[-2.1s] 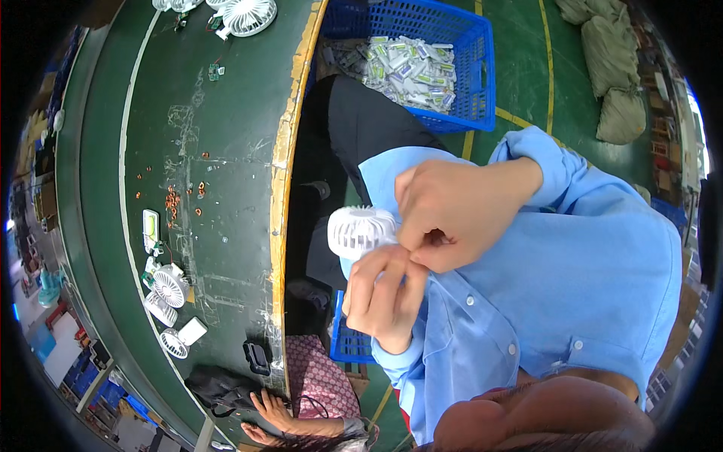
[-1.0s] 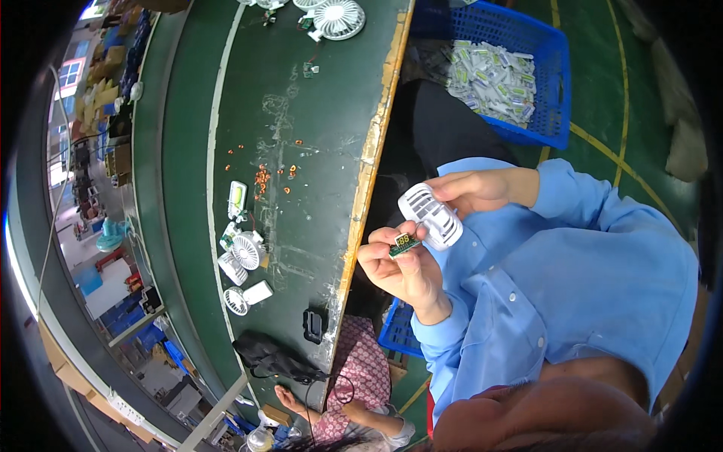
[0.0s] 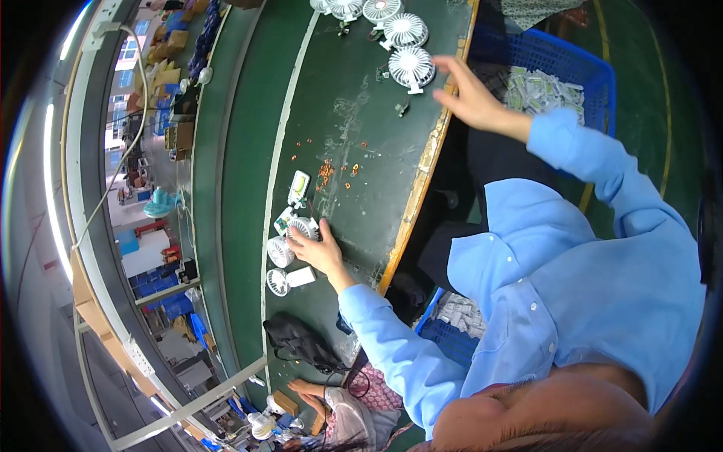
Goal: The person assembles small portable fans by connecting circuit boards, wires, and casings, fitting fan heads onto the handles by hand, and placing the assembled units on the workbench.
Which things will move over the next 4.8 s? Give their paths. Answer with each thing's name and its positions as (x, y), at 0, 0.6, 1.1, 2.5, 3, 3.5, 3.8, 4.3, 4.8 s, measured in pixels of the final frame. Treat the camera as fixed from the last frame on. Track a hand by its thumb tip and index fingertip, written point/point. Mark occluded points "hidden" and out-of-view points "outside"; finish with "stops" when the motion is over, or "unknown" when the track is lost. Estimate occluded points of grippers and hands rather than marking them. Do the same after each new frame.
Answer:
white fan head with wired circuit board: (303, 232) (336, 208) (407, 193) (483, 209) (462, 222) (449, 189) (419, 129) (396, 87) (393, 78)
white handle casing with green battery: (298, 186) (479, 214) (504, 229) (549, 210) hidden hidden hidden hidden hidden
left hand: (322, 221)/(290, 227) (379, 211)/(317, 201) (422, 208)/(386, 188) (436, 226)/(427, 225) (392, 248)/(385, 237) (394, 239)/(386, 230) (382, 251)/(375, 243) (324, 248)/(312, 246) (300, 229)/(271, 223)
right hand: (437, 92)/(432, 61) (485, 193)/(460, 153) (489, 223)/(480, 242) (530, 202)/(540, 215) (507, 168)/(494, 158) (471, 189)/(452, 167) (432, 129)/(431, 123) (402, 76)/(411, 81) (459, 163)/(454, 135)

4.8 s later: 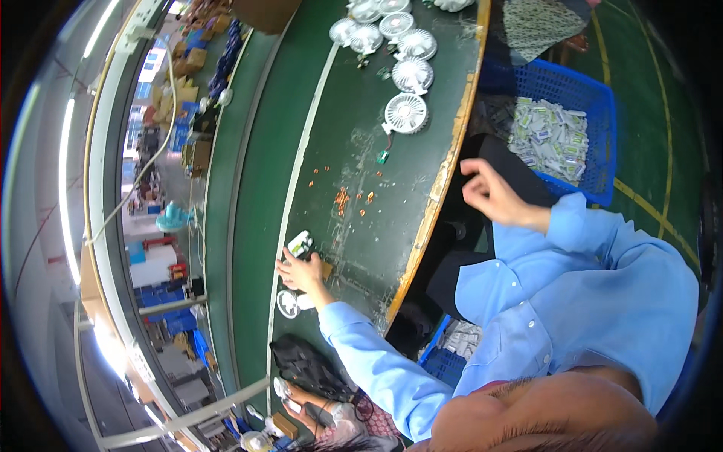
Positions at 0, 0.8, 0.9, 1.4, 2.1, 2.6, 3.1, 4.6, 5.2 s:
white fan head with wired circuit board: (295, 271) (353, 225) (405, 224) (447, 253) (478, 247) (485, 230) (431, 161) (404, 147) (404, 147)
white fan head with open grille: (288, 303) (288, 303) (288, 303) (288, 303) (288, 303) (288, 303) (288, 303) (331, 253) (365, 245)
white fan handle casing: (306, 302) (306, 302) (306, 302) (306, 302) (306, 302) (306, 302) (306, 302) (335, 240) (401, 230)
white handle casing with green battery: (299, 243) (319, 207) (407, 195) (530, 242) (559, 237) hidden hidden hidden hidden
left hand: (313, 258)/(284, 250) (334, 220)/(330, 216) (404, 215)/(396, 210) (502, 247)/(497, 234) (449, 257)/(444, 254) (480, 233)/(475, 222) (344, 254)/(317, 256) (288, 245)/(288, 241) (401, 261)/(388, 239)
right hand: (466, 195)/(461, 167) (494, 190)/(483, 175) (487, 179)/(466, 148) (505, 236)/(511, 250) (545, 227)/(568, 230) (523, 246)/(487, 184) (433, 174)/(428, 143) (474, 215)/(464, 201) (479, 231)/(470, 218)

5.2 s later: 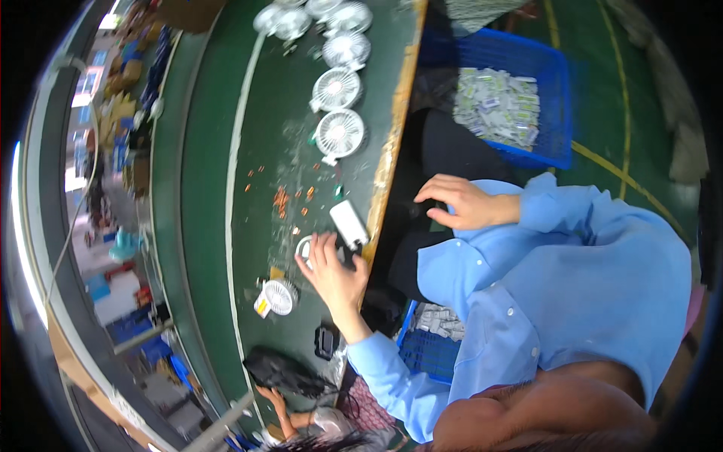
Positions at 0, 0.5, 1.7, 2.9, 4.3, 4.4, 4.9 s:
white fan head with open grille: (308, 251) (308, 240) (441, 236) (427, 225) (439, 147) (440, 141) (380, 62)
white fan handle casing: (348, 224) (321, 227) (455, 206) (456, 198) hidden hidden hidden
left hand: (354, 256)/(335, 235) (306, 259)/(304, 254) (453, 226)/(436, 219) (438, 216)/(430, 212) (477, 135)/(479, 125) (424, 131)/(413, 116) (358, 135)/(339, 129)
right hand: (432, 213)/(422, 201) (434, 228)/(422, 211) (450, 238)/(448, 225) (448, 223)/(452, 224) (473, 186)/(452, 148) (448, 168)/(438, 141) (404, 73)/(389, 53)

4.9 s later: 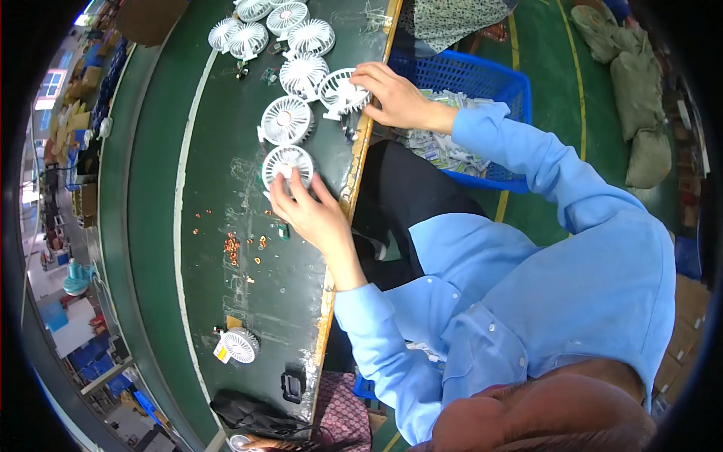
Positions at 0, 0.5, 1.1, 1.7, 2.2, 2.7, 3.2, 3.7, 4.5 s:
white fan head with wired circuit board: (288, 169) (267, 149) stops
white fan head with open grille: (342, 90) (332, 70) stops
white fan head with red wire: hidden hidden hidden hidden hidden hidden (434, 122) (396, 114) hidden
left hand: (315, 176)/(294, 169) (322, 193)/(289, 189) (323, 255)/(288, 265) (330, 254)/(297, 263) (333, 249)/(301, 263) (330, 249)/(302, 257) (319, 246)/(295, 252) (322, 243)/(295, 245) (260, 324)/(235, 345)
right hand: (367, 103)/(353, 81) (407, 94)/(399, 79) (456, 149)/(446, 136) (312, 279)/(297, 258) (323, 211)/(318, 195) (374, 138)/(376, 133) (439, 97)/(420, 108) (418, 92)/(397, 105) (160, 166)/(172, 166)

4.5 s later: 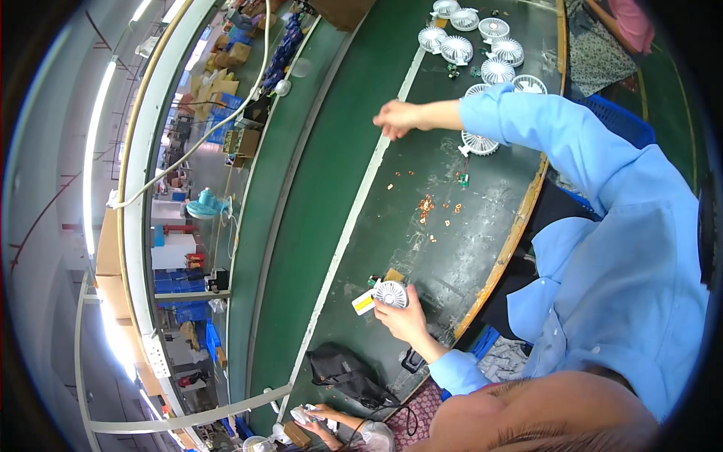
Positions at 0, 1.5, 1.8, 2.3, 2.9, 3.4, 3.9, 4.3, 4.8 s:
white fan head with wired circuit board: (391, 295) (559, 260) hidden hidden hidden (580, 289) (537, 303) (537, 314) (570, 237)
white handle casing with yellow battery: (364, 302) (422, 224) (422, 224) (422, 224) (422, 224) (422, 224) (422, 224) (404, 235) (597, 171)
left hand: (412, 287)/(374, 300) (563, 284)/(530, 238) (570, 256)/(541, 233) (575, 264)/(558, 243) (561, 248)/(560, 249) (574, 265)/(578, 265) (533, 314)/(536, 320) (495, 337)/(507, 332) (524, 249)/(536, 253)
right hand: (371, 121)/(379, 127) (584, 208)/(585, 225) (561, 246)/(567, 258) (574, 248)/(583, 243) (572, 246)/(570, 236) (584, 261)/(582, 255) (458, 217)/(455, 209) (421, 238)/(408, 228) (607, 184)/(594, 149)

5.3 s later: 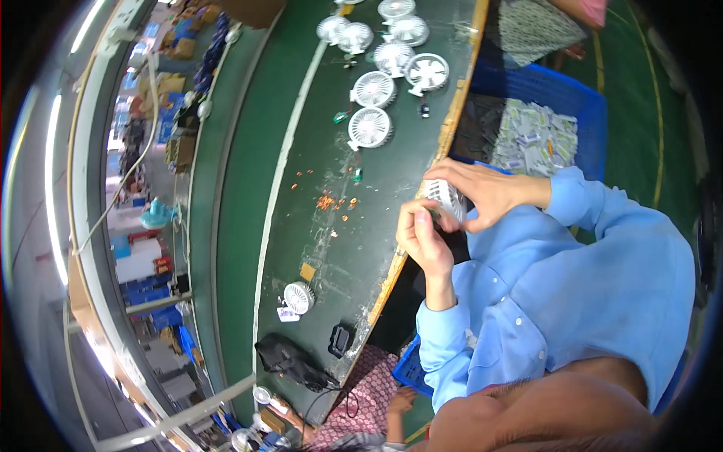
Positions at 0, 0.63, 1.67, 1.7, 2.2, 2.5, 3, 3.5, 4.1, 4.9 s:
white fan head with wired circuit board: (446, 198) (414, 109) (402, 83) stops
white fan head with wired circuit board: (298, 297) (296, 290) (416, 268) (419, 266) (468, 217) (437, 241) (455, 222) (449, 238) (441, 256) (416, 125)
white handle casing with purple battery: (288, 314) (288, 314) hidden hidden (523, 250) (520, 241) (524, 237) (541, 235) hidden hidden
left hand: (419, 210)/(432, 202) (308, 275)/(282, 290) (439, 274)/(399, 236) (442, 275)/(405, 236) (487, 260)/(464, 237) (473, 246)/(468, 236) (479, 243)/(472, 242) (495, 247)/(489, 244) (433, 263)/(427, 260) (330, 261)/(299, 271)
right hand: (465, 223)/(428, 176) (392, 147)/(363, 127) (440, 243)/(444, 243) (448, 247)/(455, 253) (480, 256)/(489, 266) (471, 243)/(481, 253) (481, 244)/(495, 249) (499, 245)/(515, 250) (538, 153)/(537, 135) (438, 141)/(423, 131)

